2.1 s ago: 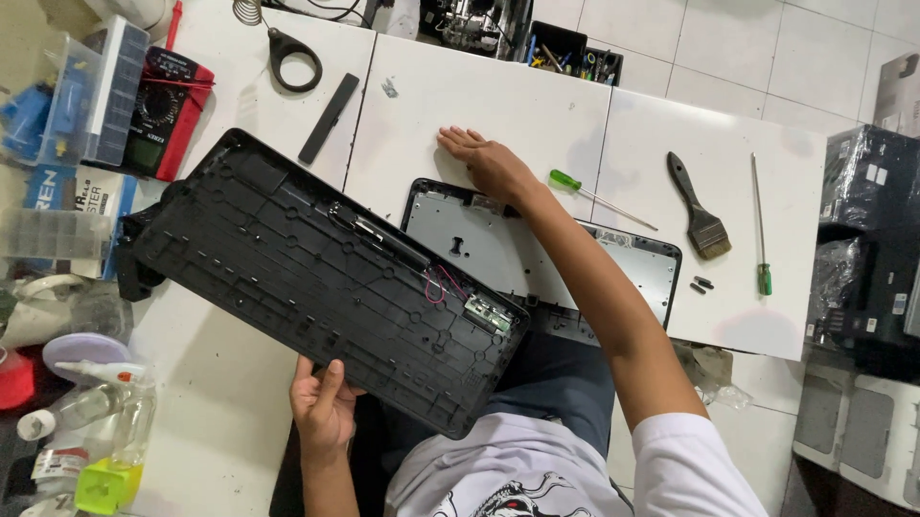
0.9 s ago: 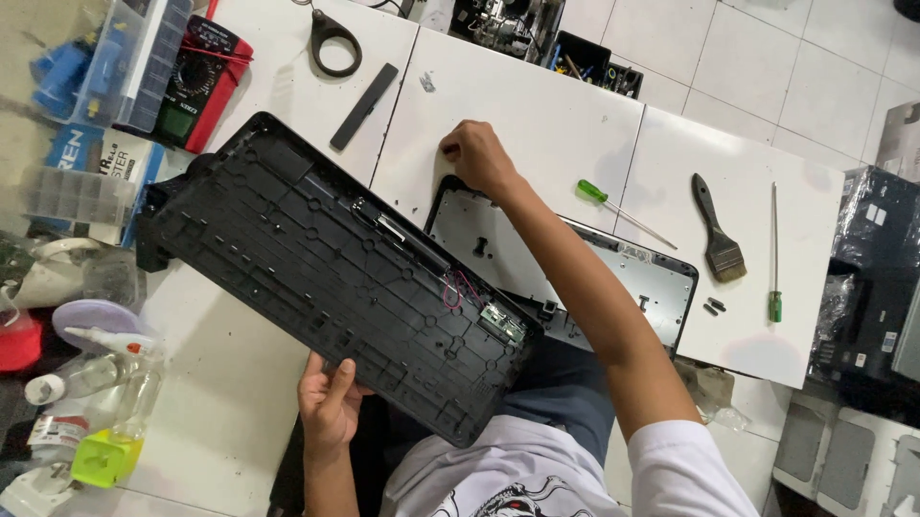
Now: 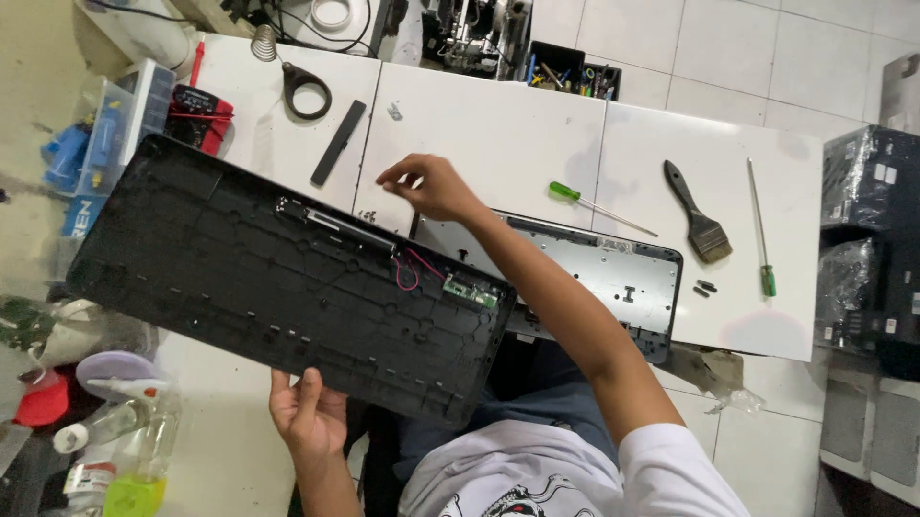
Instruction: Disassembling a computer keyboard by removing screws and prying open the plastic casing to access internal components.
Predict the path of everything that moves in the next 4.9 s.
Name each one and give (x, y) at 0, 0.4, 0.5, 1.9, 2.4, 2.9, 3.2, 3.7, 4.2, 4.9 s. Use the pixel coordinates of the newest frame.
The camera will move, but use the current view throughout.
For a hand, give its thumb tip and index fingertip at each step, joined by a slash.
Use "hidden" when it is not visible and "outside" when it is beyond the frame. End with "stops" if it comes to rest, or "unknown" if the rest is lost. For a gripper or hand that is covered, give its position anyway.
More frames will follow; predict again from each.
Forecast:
black plastic keyboard back casing: (292, 280) (401, 169) (428, 147) (537, 143) stops
short screwdriver with light green handle: (597, 208) (646, 219) (659, 221) (663, 172) (715, 197) (740, 229) (745, 231) (749, 243) stops
left hand: (312, 372)/(285, 329) (409, 243)/(387, 218) (438, 212)/(412, 189) (552, 196)/(533, 197) (450, 245)/(466, 233) (429, 286)/(425, 271) (439, 294)/(425, 271) (462, 289)/(435, 264) (453, 287)/(433, 267) (438, 282)/(420, 264)
right hand: (384, 187)/(377, 184) (577, 204)/(575, 186) (584, 203)/(584, 188) (648, 169)/(657, 161) (702, 194)/(708, 182) (733, 225)/(741, 209) (728, 242)/(731, 222) (642, 337)/(655, 263) (648, 338)/(652, 263) (654, 302)/(658, 252)

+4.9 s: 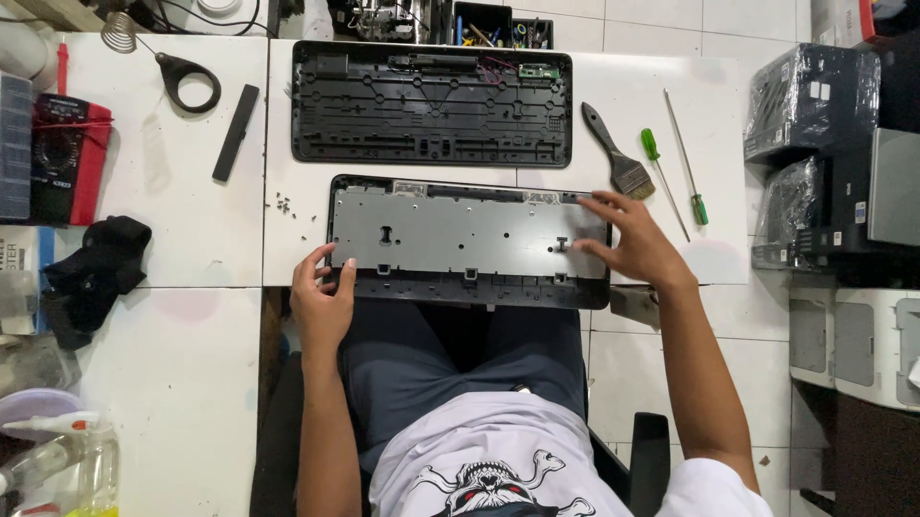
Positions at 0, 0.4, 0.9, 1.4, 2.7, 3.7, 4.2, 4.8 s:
black plastic keyboard back casing: (431, 105) (431, 105) (436, 104) (436, 103) (520, 222) (515, 209) (521, 212) (535, 223)
black-handled paintbrush: (617, 154) (604, 131) (595, 114) (598, 104) (449, 406) (417, 377) (344, 345) (292, 365)
left hand: (353, 264)/(332, 248) (328, 151)/(302, 130) (329, 149)/(287, 112) (319, 131)/(332, 123) (446, 314)/(438, 287) (433, 319)/(425, 286) (445, 322)/(440, 295) (453, 320)/(455, 301)
right hand: (576, 249)/(574, 198) (601, 137)/(610, 113) (588, 131)/(592, 124) (587, 110)/(589, 98) (469, 300)/(465, 292) (475, 288)/(471, 275) (460, 250)/(449, 239) (407, 263)/(404, 252)

